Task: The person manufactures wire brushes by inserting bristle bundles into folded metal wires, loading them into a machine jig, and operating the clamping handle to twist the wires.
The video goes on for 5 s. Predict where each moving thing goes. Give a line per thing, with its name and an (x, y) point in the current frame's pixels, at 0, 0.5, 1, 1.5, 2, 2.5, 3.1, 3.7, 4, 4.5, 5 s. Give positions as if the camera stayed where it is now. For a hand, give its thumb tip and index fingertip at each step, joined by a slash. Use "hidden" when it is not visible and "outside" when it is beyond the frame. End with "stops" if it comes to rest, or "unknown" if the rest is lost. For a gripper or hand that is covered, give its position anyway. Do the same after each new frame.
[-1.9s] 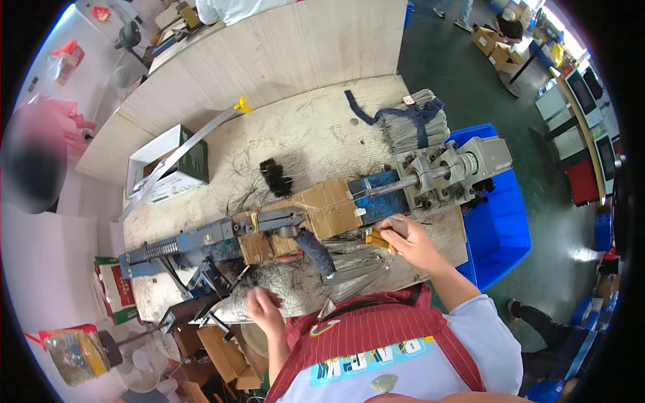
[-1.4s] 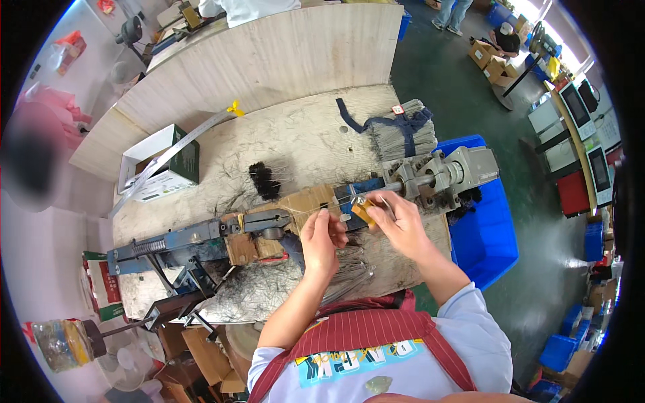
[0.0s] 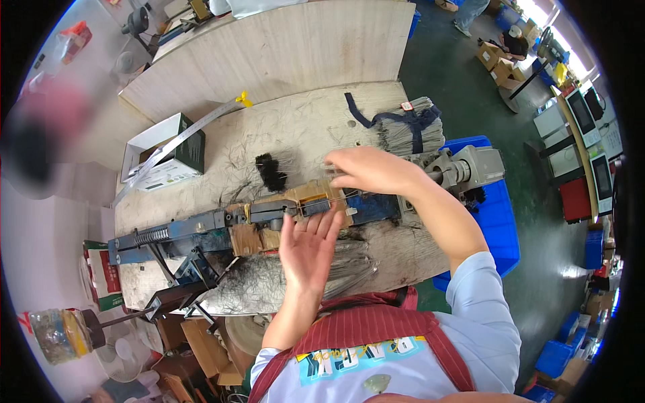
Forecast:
cloth-wrapped clamp handle: (301, 242) (301, 242) (301, 242) (301, 242) (301, 242) (301, 242) (312, 244) (289, 241) (255, 253) (277, 248) (286, 248)
flat metal scraper blade: (332, 168) (311, 207) (326, 198) (325, 200) (332, 202) (338, 205) (338, 263) (333, 246) (336, 201) (350, 217) (362, 232)
yellow bristle holder: (315, 204) (309, 206) (312, 206) (311, 209) (308, 205) (334, 214) (363, 230) stops
bristle dispenser lever: (205, 316) (205, 316) (205, 316) (205, 316) (205, 316) (205, 316) (185, 329) (206, 315) stops
folded metal brush wire: (341, 198) (341, 198) (341, 198) (341, 198) (341, 198) (341, 198) (341, 198) (341, 198) (324, 198) (269, 162) (285, 171)
black bristle bundle: (316, 208) (311, 205) (313, 208) (313, 209) (308, 206) (316, 204) (316, 204) (316, 204) (319, 197) (265, 162) (281, 170)
left hand: (289, 213)/(321, 202) (286, 220)/(313, 206) (287, 218)/(314, 204) (291, 220)/(314, 206) (286, 217)/(313, 206) (339, 229)/(338, 212) (190, 338)/(197, 340) (318, 275)/(311, 255) (246, 266)/(249, 264) (273, 260)/(271, 254) (282, 262)/(280, 255)
right hand: (338, 183)/(335, 168) (329, 215)/(331, 207) (343, 199)/(349, 193) (344, 199)/(349, 193) (342, 222)/(326, 196) (358, 218)/(351, 202) (324, 271)/(332, 252) (327, 255)/(329, 236) (350, 193)/(350, 189) (278, 174)/(275, 154) (285, 187)/(283, 154)

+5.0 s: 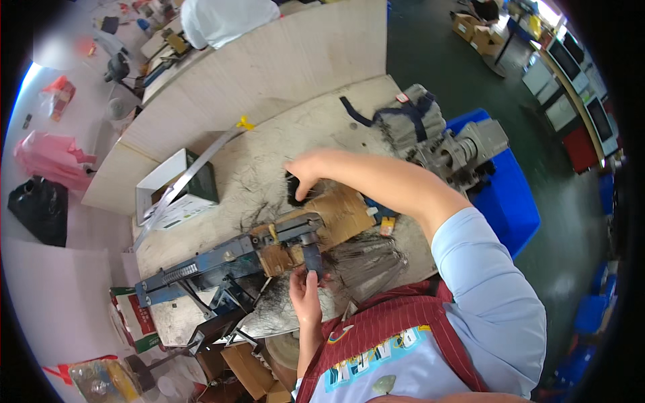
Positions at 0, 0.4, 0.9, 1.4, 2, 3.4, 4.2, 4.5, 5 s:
cloth-wrapped clamp handle: (312, 258) (312, 254) (321, 255) (321, 255) (321, 255) (339, 254) (324, 256) stops
flat metal scraper blade: (384, 226) (394, 235) (413, 247) (373, 181) (319, 215) (326, 239) (389, 227) (377, 220) (361, 221)
yellow bristle holder: (387, 226) (387, 226) (387, 226) (387, 226) (387, 226) hidden hidden (368, 210) (346, 223)
folded metal brush wire: hidden hidden (406, 247) (355, 194) (317, 219) (319, 212) (328, 213) stops
left hand: (311, 272)/(307, 265) (324, 284)/(318, 276) (355, 268)/(353, 250) (326, 201)/(323, 204) (303, 257)/(296, 254) (361, 252)/(358, 257) (281, 301)/(286, 301) (262, 296)/(268, 292) (262, 292)/(270, 291)
right hand: (300, 199)/(290, 167) (398, 247)/(404, 239) (410, 241)/(412, 233) (372, 182)/(375, 172) (329, 214)/(336, 210) (341, 237)/(342, 225) (398, 220)/(387, 213) (378, 215)/(369, 202) (365, 226)/(354, 211)

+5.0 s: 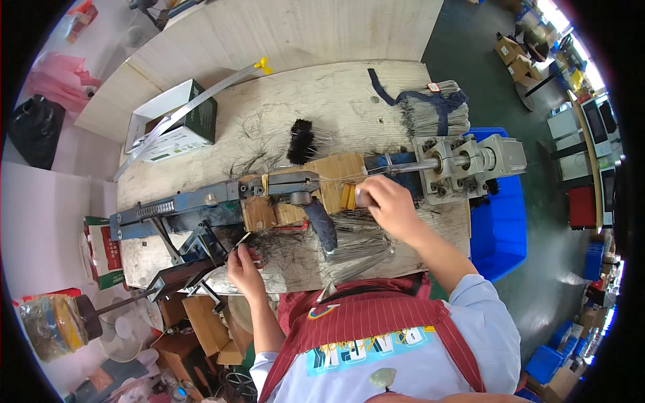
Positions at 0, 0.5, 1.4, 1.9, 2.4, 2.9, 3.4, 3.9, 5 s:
flat metal scraper blade: (363, 198) (369, 200) (370, 185) (351, 162) (367, 147) (339, 184) (367, 165) hidden (370, 242)
yellow bristle holder: (348, 196) (361, 209) (363, 193) (350, 174) (337, 178) (334, 179) (338, 177) (333, 178) (349, 189)
black bristle bundle: (252, 252) (275, 265) (341, 176) (339, 174) (339, 183) (336, 179) (339, 179) (335, 179) (347, 175)
left hand: (240, 246)/(248, 247) (261, 252)/(273, 259) (338, 181)/(351, 190) (337, 181)/(352, 193) (305, 188)/(338, 178) (308, 190)/(337, 177) (314, 191)/(341, 181) (313, 191)/(339, 182) (208, 309)/(227, 311)
right hand: (365, 205)/(360, 186) (365, 202)/(373, 197) (377, 181)/(374, 171) (352, 176)/(352, 170) (369, 156)/(362, 142) (359, 183)/(360, 174) (387, 171)/(390, 165) (367, 199)/(356, 174) (362, 247)/(363, 234)

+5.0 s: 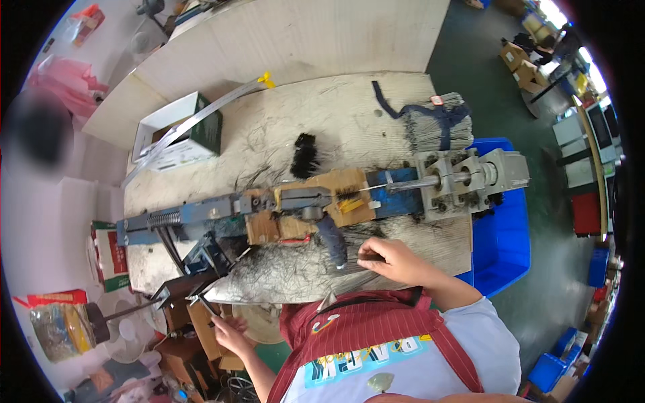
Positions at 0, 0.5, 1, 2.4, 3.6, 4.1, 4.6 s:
cloth-wrapped clamp handle: (333, 240) (323, 247) (300, 235) hidden (323, 240) (305, 250) (321, 237)
flat metal scraper blade: (370, 257) (367, 229) (363, 195) (422, 215) (324, 211) (327, 187) (332, 250)
folded metal brush wire: hidden hidden hidden (406, 227) (318, 201) (325, 196) (343, 199)
left hand: (212, 315)/(230, 317) (223, 316)/(224, 317) (293, 262)/(292, 249) (351, 239)/(353, 232) (329, 231)/(327, 226) (300, 250)/(299, 249) (347, 253)/(330, 240)
right hand: (361, 261)/(363, 248) (338, 259)/(351, 241) (376, 188)/(376, 180) (418, 216)/(420, 208) (337, 203)/(341, 198) (333, 196)/(338, 194) (336, 251)/(346, 237)

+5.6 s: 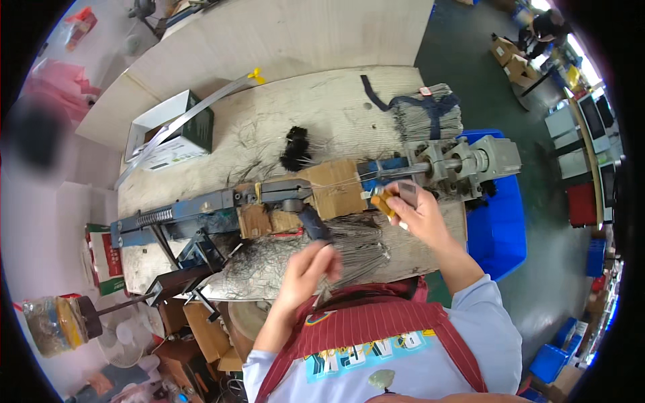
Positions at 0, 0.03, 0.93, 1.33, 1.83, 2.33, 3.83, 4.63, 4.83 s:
cloth-wrapped clamp handle: (315, 227) (315, 227) (315, 227) (315, 227) (315, 227) (315, 227) (315, 227) (305, 217) (270, 227)
flat metal scraper blade: (407, 192) (411, 188) (335, 172) (345, 166) (344, 174) (357, 178) (364, 244) (353, 217) (355, 188)
yellow bristle holder: (383, 203) (386, 198) (342, 182) (351, 185) (331, 186) (329, 186) (336, 193) stops
black bristle bundle: (333, 257) (348, 250) (337, 184) (338, 184) (331, 190) (330, 187) (339, 181) stops
left hand: (328, 247)/(336, 258) (340, 237)/(347, 249) (337, 187)/(353, 197) (333, 187)/(350, 187) (302, 195)/(333, 182) (303, 198)/(332, 186) (205, 314)/(223, 316) (331, 259)/(318, 237) (254, 246)/(259, 244)
right hand: (387, 204)/(382, 195) (390, 198)/(384, 190) (347, 171)/(351, 162) (350, 182)/(351, 173) (364, 182)/(355, 169) (353, 182)/(356, 172) (356, 253)/(357, 238) (351, 217)/(350, 201) (373, 180)/(372, 174)

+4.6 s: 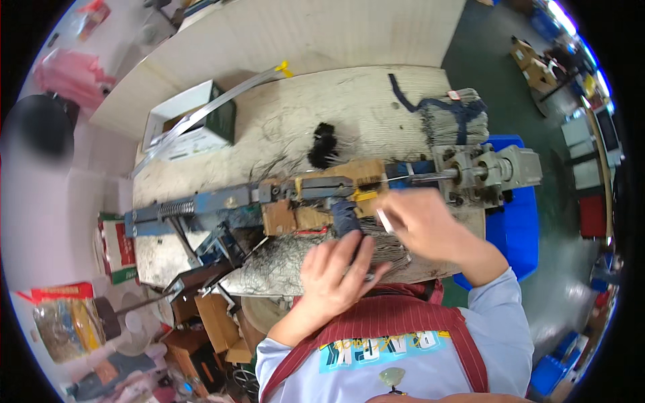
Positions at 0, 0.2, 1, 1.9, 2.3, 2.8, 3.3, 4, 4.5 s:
cloth-wrapped clamp handle: (346, 221) (303, 226) (327, 227) (336, 232) (336, 232) (337, 223) (355, 228) (344, 228) (344, 228)
flat metal scraper blade: (386, 221) (387, 190) (406, 241) (394, 175) (346, 184) (342, 192) (337, 176) (376, 190) (385, 201)
folded metal brush wire: hidden hidden (385, 233) (373, 182) (342, 186) (338, 185) (340, 182) (366, 182) (366, 182)
left hand: (361, 260)/(352, 239) (282, 243)/(287, 241) (333, 253)/(329, 242) (360, 186)/(353, 187) (312, 221)/(307, 214) (343, 220)/(340, 219) (367, 245)/(364, 248) (297, 255)/(299, 255) (260, 250)/(267, 256)
right hand: (383, 220)/(384, 205) (404, 184)/(404, 178) (408, 249)/(415, 243) (405, 182)/(406, 170) (358, 190)/(364, 185) (358, 191)/(362, 186) (353, 189)/(358, 185) (378, 200)/(376, 185) (387, 209)/(385, 197)

